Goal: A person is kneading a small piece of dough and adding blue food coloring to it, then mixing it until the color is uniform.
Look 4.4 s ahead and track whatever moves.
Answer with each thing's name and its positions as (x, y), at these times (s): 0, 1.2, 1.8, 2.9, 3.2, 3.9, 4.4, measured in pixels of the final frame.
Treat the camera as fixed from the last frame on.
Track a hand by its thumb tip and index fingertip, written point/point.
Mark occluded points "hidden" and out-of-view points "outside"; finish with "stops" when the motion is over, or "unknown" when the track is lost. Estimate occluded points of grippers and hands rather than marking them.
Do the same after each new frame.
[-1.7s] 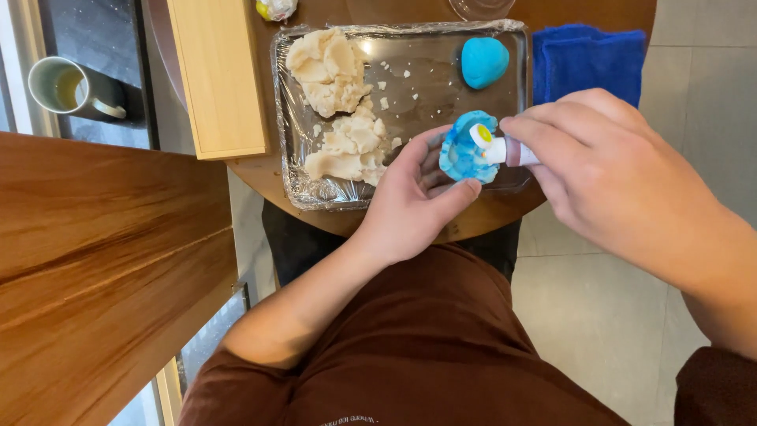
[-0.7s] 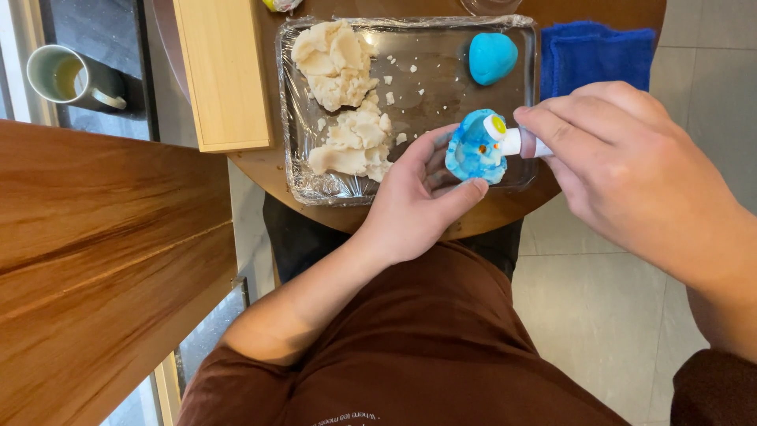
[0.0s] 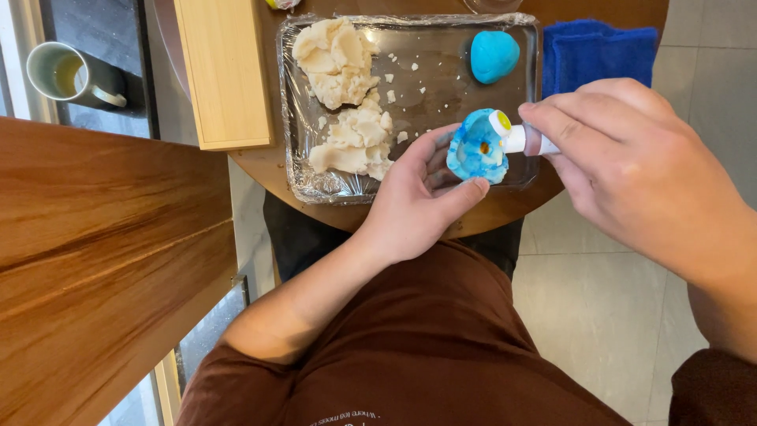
blue-green marbled dough piece: (477, 148) (448, 136) (478, 146) (477, 145) (476, 147) (469, 128) (488, 147)
left hand: (484, 182)/(473, 129) (458, 180)/(441, 118) (477, 177)/(461, 104) (480, 171)/(455, 99) (468, 144)/(465, 116) (483, 153)/(473, 111) (475, 180)/(476, 111)
right hand: (553, 136)/(526, 113) outside (517, 124)/(497, 116) (498, 162)/(505, 136) (516, 168)/(514, 123) (517, 158)/(503, 143) (499, 152)/(510, 131)

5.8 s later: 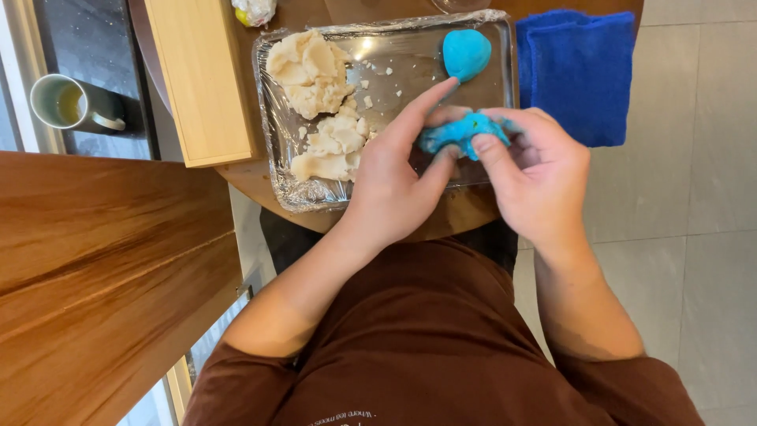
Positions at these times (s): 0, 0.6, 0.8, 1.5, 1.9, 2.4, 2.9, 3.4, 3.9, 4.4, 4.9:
blue-green marbled dough piece: (465, 134) (475, 128) (457, 116) (474, 131) (460, 141) (469, 128) (474, 131) (441, 130) (466, 138) (484, 140) (462, 154)
left hand: (449, 154)/(453, 83) (461, 141)/(474, 97) (466, 139)/(455, 82) (446, 187)/(471, 89) (462, 143)/(475, 115) (458, 124)/(473, 103) (469, 156)/(457, 79) (450, 131)/(453, 99) (460, 145)/(467, 104) (449, 183)/(467, 96) (438, 152)/(463, 121)
right hand: (480, 132)/(485, 109) (486, 145)/(504, 125) (473, 177)/(480, 123) (489, 120)/(488, 106) (499, 154)/(503, 119) (470, 136)/(472, 116) (484, 131)/(484, 109) (482, 161)/(490, 125) (484, 148)/(496, 134) (465, 149)/(488, 112) (490, 166)/(479, 132)

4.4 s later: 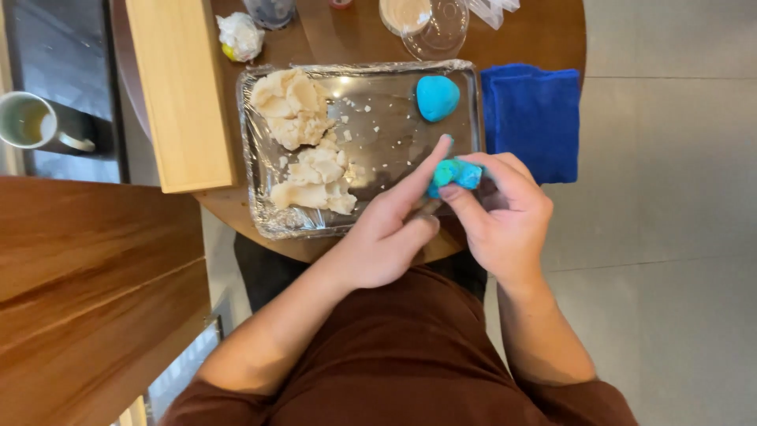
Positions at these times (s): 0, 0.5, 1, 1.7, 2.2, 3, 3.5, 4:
blue-green marbled dough piece: (454, 178) (434, 189) (426, 177) (423, 154) (456, 171) (455, 173) (458, 166) (434, 165)
left hand: (422, 216)/(439, 139) (413, 187)/(435, 161) (425, 186)/(421, 137) (425, 172)/(417, 123) (441, 217)/(450, 142) (444, 195)/(433, 136) (438, 190)/(443, 138) (432, 169)/(437, 143)
right hand: (437, 184)/(457, 153) (460, 201)/(450, 169) (447, 200)/(453, 161) (451, 172)/(449, 146) (454, 176)/(461, 155) (464, 170)/(462, 154) (456, 176)/(480, 133) (445, 194)/(469, 153)

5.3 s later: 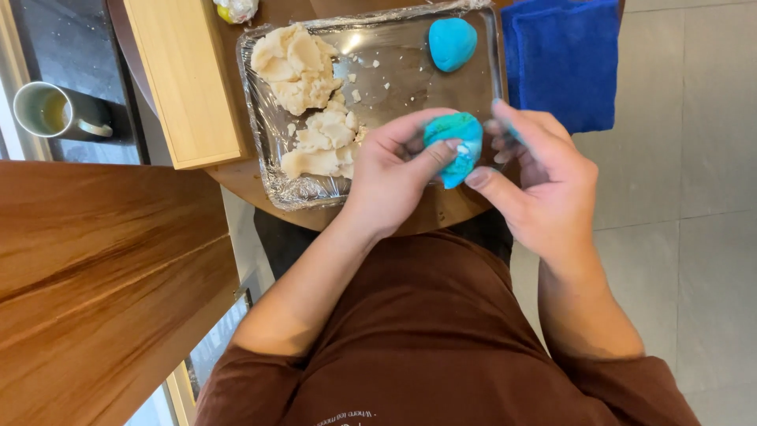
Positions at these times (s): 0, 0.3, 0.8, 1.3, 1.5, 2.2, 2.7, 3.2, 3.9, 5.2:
blue-green marbled dough piece: (454, 147) (474, 138) (462, 137) (454, 132) (468, 130) (473, 131) (445, 132) (456, 140) (453, 135) (457, 121)
left hand: (453, 144)/(456, 117) (459, 186)/(466, 112) (441, 160)/(455, 98) (450, 132)/(445, 98) (455, 153)/(454, 99) (444, 157)/(474, 99) (444, 125)/(454, 103) (451, 140)/(462, 114) (446, 136)/(456, 106) (449, 121)/(458, 93)
right hand: (472, 173)/(495, 115) (478, 142)/(486, 109) (479, 146)/(488, 121) (463, 152)/(483, 103) (480, 140)/(488, 110) (473, 140)/(499, 126) (473, 153)/(487, 105) (472, 162)/(480, 123) (495, 154)/(489, 125) (479, 140)/(477, 113)

